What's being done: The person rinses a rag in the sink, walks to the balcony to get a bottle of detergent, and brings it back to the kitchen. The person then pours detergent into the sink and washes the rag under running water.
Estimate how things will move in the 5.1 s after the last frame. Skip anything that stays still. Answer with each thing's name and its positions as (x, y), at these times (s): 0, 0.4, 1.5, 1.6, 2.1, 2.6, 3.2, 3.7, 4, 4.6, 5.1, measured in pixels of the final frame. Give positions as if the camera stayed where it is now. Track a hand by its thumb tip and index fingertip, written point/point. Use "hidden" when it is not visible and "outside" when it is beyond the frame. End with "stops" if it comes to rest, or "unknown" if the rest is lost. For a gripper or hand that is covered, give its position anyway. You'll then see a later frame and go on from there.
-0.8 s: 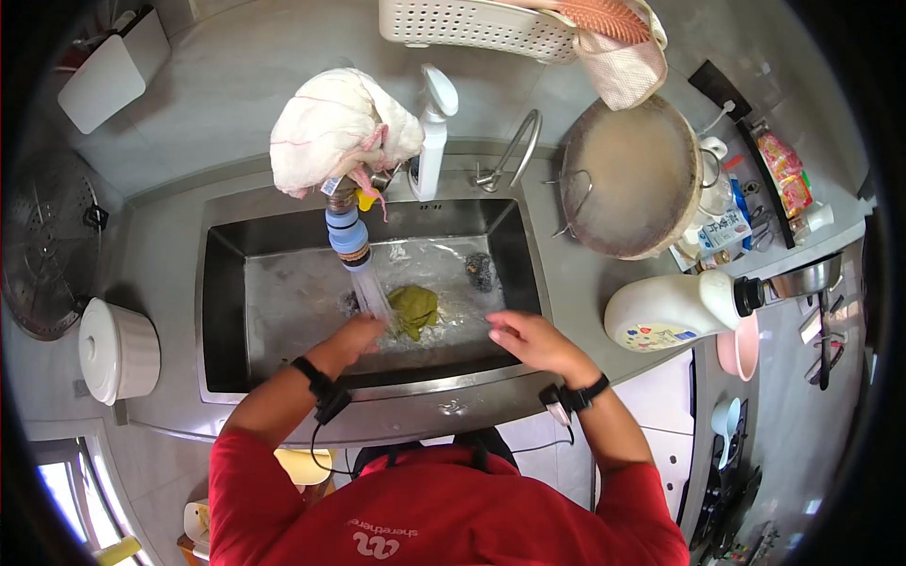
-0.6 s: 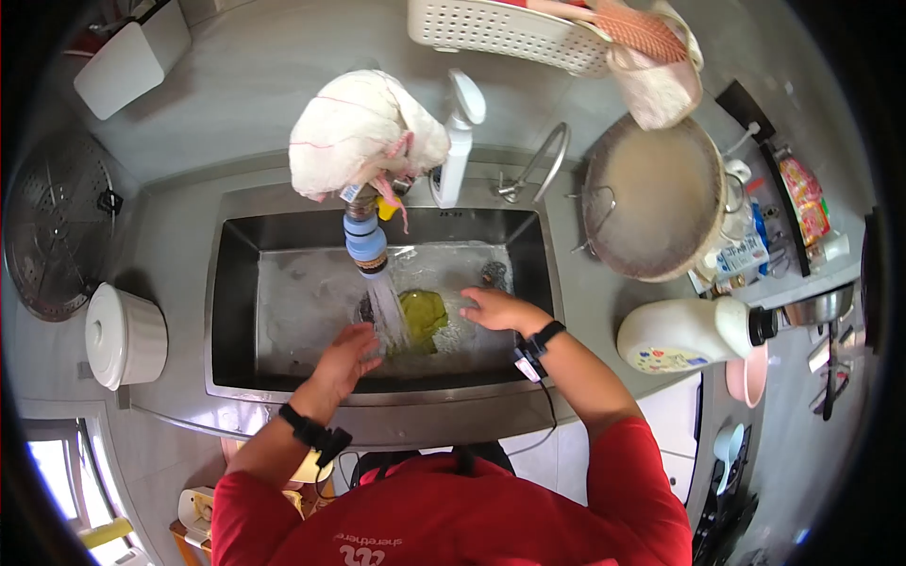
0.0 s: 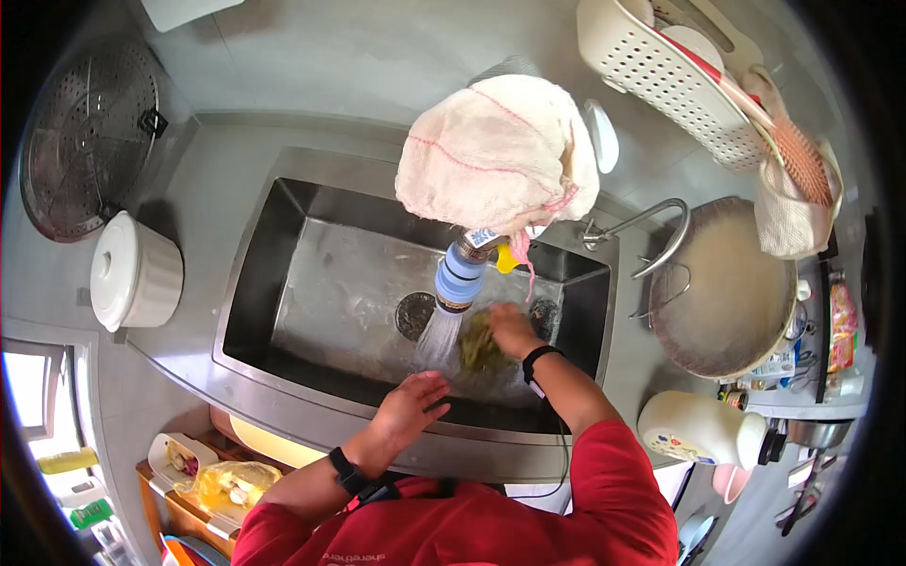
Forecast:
olive green rag: (480, 344) (480, 338) (468, 337) (468, 349) (492, 346) (467, 344) (490, 382) (487, 338) (463, 354) (475, 349) (483, 346)
left hand: (428, 380)/(435, 375) (465, 369)/(473, 367) (459, 344)/(473, 344) (451, 338)/(470, 334) (475, 331)/(496, 330) (458, 346)/(468, 344) (472, 333)/(494, 334) (468, 335)/(474, 334) (444, 334)/(460, 334) (452, 336)/(467, 341) (465, 341)/(472, 340)
right hand: (485, 340)/(479, 330) (495, 335)/(491, 325) (462, 331)/(466, 317) (462, 352)/(467, 341) (485, 326)/(495, 333) (467, 347)/(468, 332) (480, 328)/(485, 338) (495, 304)/(501, 309) (460, 356)/(466, 357) (466, 350)/(467, 360) (491, 314)/(500, 313)

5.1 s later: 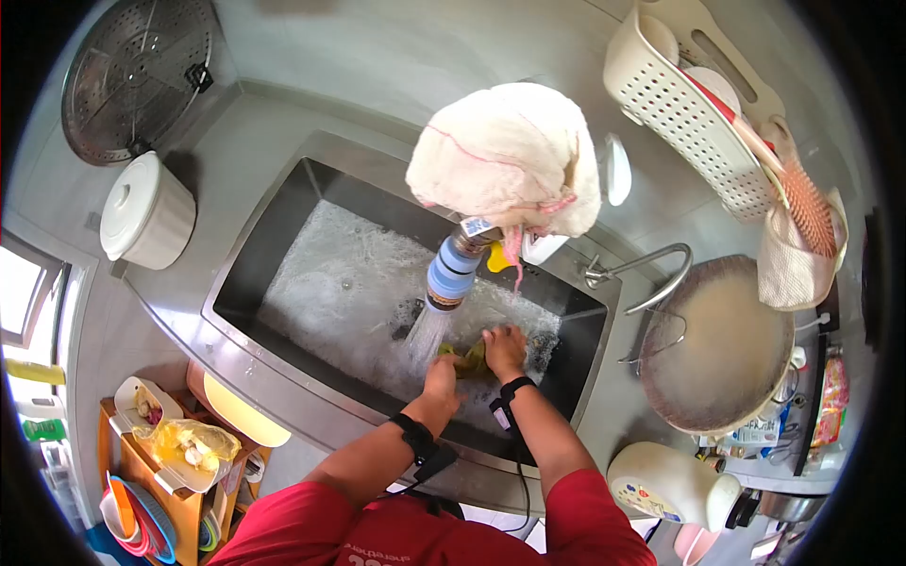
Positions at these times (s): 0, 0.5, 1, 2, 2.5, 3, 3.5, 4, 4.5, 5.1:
olive green rag: (467, 361) (458, 387) (469, 357) (447, 354) (437, 360) (462, 366) (460, 379) (443, 385) (464, 364) (465, 367)
left hand: (450, 353)/(457, 353) (445, 353)/(460, 353) (428, 359)/(430, 365) (436, 352)/(451, 355) (417, 343)/(437, 346) (439, 353)/(450, 355) (445, 361)/(459, 361) (421, 347)/(420, 356) (432, 351)/(419, 361) (433, 347)/(426, 352)
right hand: (482, 333)/(491, 334) (453, 344)/(460, 351) (477, 354)/(481, 348) (447, 347)/(457, 349) (432, 360)/(432, 354) (471, 333)/(482, 336) (454, 342)/(461, 348) (434, 371)/(439, 376) (468, 347)/(473, 343) (473, 342)/(482, 337)

